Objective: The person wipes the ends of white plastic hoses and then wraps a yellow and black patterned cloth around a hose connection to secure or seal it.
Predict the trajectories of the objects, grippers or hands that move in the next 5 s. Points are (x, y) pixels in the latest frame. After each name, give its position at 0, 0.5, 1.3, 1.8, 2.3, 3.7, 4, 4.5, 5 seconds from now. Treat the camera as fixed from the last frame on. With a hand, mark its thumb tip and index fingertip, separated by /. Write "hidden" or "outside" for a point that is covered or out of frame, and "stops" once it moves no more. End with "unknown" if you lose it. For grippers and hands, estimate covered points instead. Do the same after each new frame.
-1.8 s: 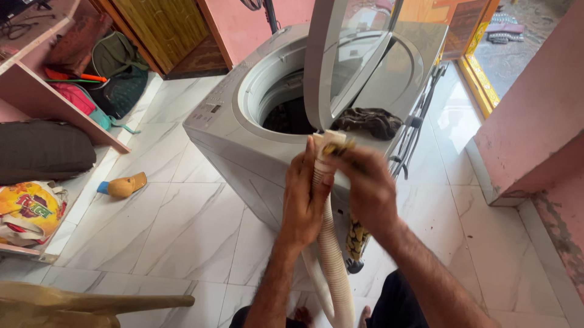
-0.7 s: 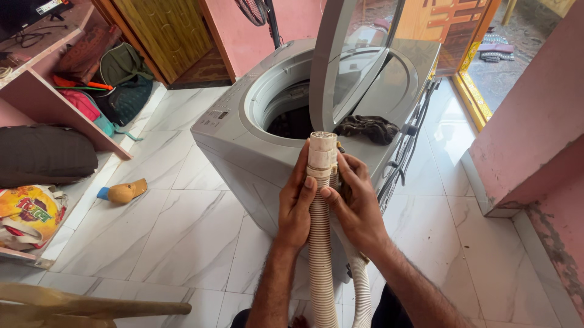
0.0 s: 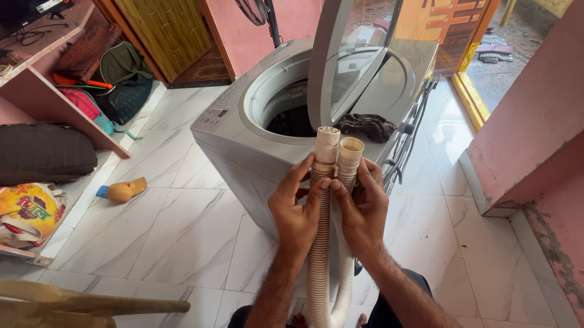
white corrugated drain hose: (318, 260) (309, 278) (306, 279) (316, 267) (311, 266) (311, 271) (313, 271) stops
yellow and black patterned cloth: (359, 187) (341, 215) (347, 237) (353, 214) (340, 165) (341, 218) (354, 221) (341, 223) (350, 225)
white plastic hose end cap: (328, 144) (321, 151) (355, 185) (340, 158) (338, 145) (347, 145) (340, 157) (346, 149) (342, 160)
left hand: (329, 182)/(311, 154) (325, 195)/(302, 156) (362, 217)/(349, 186) (351, 185)/(323, 150) (339, 175)/(321, 137) (345, 184)/(322, 142) (344, 180)/(321, 141) (336, 185)/(319, 142) (343, 181)/(324, 142)
right hand: (333, 182)/(344, 155) (341, 177)/(345, 160) (336, 179)/(340, 157) (356, 164)/(354, 144) (340, 176)/(334, 173) (328, 173)/(322, 161) (359, 157)/(360, 150) (334, 180)/(330, 167) (355, 158)/(355, 150)

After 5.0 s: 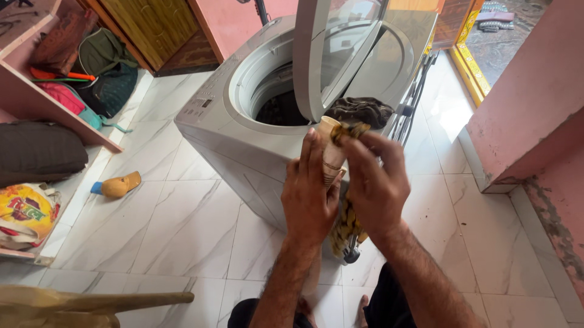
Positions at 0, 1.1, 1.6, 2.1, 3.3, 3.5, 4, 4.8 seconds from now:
white corrugated drain hose: (313, 273) (317, 271) (318, 273) (319, 268) (303, 262) (313, 262) (308, 262) (307, 267)
yellow and black patterned cloth: (346, 223) (337, 221) (352, 227) (349, 229) (359, 240) (349, 216) (348, 178) (355, 217)
white plastic hose end cap: (336, 153) (336, 143) (338, 144) (339, 136) (322, 146) (320, 147) (330, 161) (321, 171)
left hand: (338, 175)/(316, 135) (333, 174)/(310, 136) (342, 171)/(314, 136) (335, 174)/(313, 136) (332, 176)/(306, 136) (334, 180)/(317, 147) (340, 195)/(329, 156) (340, 202)/(325, 164)
right hand: (349, 151)/(349, 142) (328, 186)/(325, 174) (349, 164)/(344, 155) (327, 186)/(315, 161) (337, 167)/(327, 160) (344, 150)/(346, 138) (338, 188)/(340, 179) (363, 164)/(362, 155)

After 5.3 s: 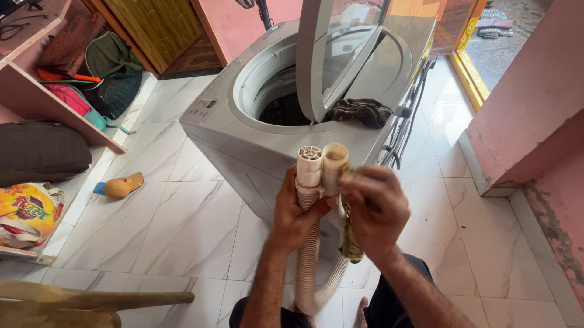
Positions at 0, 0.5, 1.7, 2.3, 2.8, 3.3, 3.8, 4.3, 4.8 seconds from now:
white corrugated drain hose: (307, 264) (310, 267) (240, 195) (256, 203) (210, 210) (207, 217) (200, 210) (176, 204) (177, 192)
yellow and black patterned cloth: (349, 232) (360, 256) (346, 212) (325, 233) (338, 209) (353, 227) (358, 228) (368, 218) (377, 228)
white plastic hose end cap: (309, 165) (317, 168) (318, 205) (316, 195) (329, 181) (338, 187) stops
left hand: (333, 200)/(317, 168) (336, 199)/(324, 172) (308, 208)/(299, 184) (317, 200)/(296, 167) (306, 189)/(303, 164) (315, 202)/(318, 175) (310, 207)/(314, 194) (308, 206)/(309, 198) (310, 197)/(313, 184)
right hand: (344, 185)/(346, 177) (339, 159)/(339, 149) (302, 228)/(329, 190) (307, 207)/(316, 174) (312, 177)/(319, 171) (331, 170)/(333, 176) (320, 202)/(330, 181) (329, 209)/(342, 180) (340, 205)/(336, 188)

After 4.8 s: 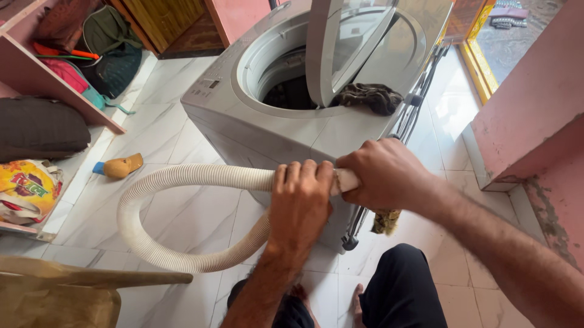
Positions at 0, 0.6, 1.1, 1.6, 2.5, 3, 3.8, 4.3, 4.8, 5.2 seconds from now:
white corrugated drain hose: (182, 176) (182, 181) (204, 188) (184, 180) (200, 181) (197, 175) (222, 171) (236, 163) (265, 165) (262, 179)
yellow and black patterned cloth: (386, 220) (375, 215) (355, 222) (380, 222) (371, 211) (373, 203) (371, 209) (368, 207) (377, 199) (378, 197)
white plastic hose end cap: (348, 179) (340, 171) (339, 180) (341, 173) (349, 162) (352, 156) (384, 175) (377, 171) (365, 145) (368, 125)
left hand: (318, 186)/(322, 173) (308, 187)/(311, 174) (313, 187)/(315, 180) (308, 181)/(313, 168) (310, 179)/(316, 164) (307, 172)/(313, 158) (294, 186)/(298, 179) (307, 193)/(305, 189) (318, 205)/(306, 200) (305, 207)/(296, 205)
right hand: (348, 195)/(345, 177) (340, 189)/(338, 163) (329, 195)/(324, 166) (336, 177)/(329, 164) (345, 175)/(338, 134) (349, 172)/(340, 140) (389, 188)/(372, 158) (380, 189)/(375, 159) (357, 155)/(376, 130) (361, 137)/(380, 106)

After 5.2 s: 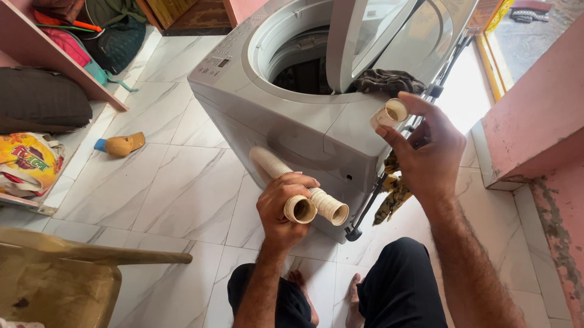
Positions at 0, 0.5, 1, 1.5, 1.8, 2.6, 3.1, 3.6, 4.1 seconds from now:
white corrugated drain hose: (274, 166) (274, 171) (273, 180) (282, 181) (278, 183) (260, 171) (240, 176) (251, 192) (253, 181)
yellow and black patterned cloth: (392, 191) (397, 188) (398, 213) (389, 199) (388, 200) (335, 189) (355, 187) (343, 183) (335, 198)
white plastic hose end cap: (390, 116) (404, 113) (384, 149) (376, 123) (374, 117) stops
left hand: (316, 197)/(308, 195) (316, 203)/(309, 201) (316, 206)/(308, 205) (325, 214)/(323, 211) (329, 206)/(330, 200) (338, 185)/(332, 179) (316, 181)/(318, 175) (324, 190)/(320, 177) (321, 184)/(320, 176)
right hand: (379, 128)/(402, 97) (392, 126)/(416, 101) (376, 163)/(394, 135) (369, 139)/(387, 108) (362, 145)/(393, 101) (336, 196)/(322, 172) (362, 176)/(367, 167) (349, 176)/(349, 164) (337, 187)/(324, 170)

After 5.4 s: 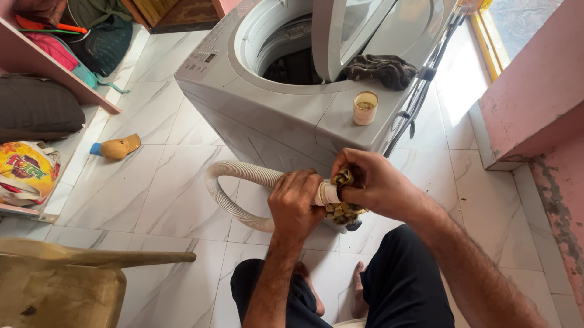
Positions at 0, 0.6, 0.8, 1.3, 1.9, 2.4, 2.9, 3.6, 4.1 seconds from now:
white corrugated drain hose: (233, 169) (248, 173) (247, 172) (238, 170) (241, 163) (239, 178) (226, 187) (233, 185) (247, 174)
yellow and black patterned cloth: (342, 199) (341, 193) (342, 199) (337, 192) (342, 201) (340, 189) (323, 179) (327, 170) (340, 176)
left hand: (322, 187)/(318, 179) (310, 177)/(309, 172) (313, 185)/(315, 173) (308, 177)/(306, 173) (313, 188)/(317, 175) (307, 182)/(306, 174) (302, 177)/(300, 168) (299, 182)/(300, 169) (319, 176)/(317, 172)
right hand: (340, 197)/(337, 181) (340, 178)/(326, 174) (333, 177)/(323, 157) (345, 173)/(325, 164) (333, 185)/(322, 170) (353, 174)/(337, 152) (337, 179)/(322, 157) (324, 178)/(330, 177) (329, 189)/(329, 182)

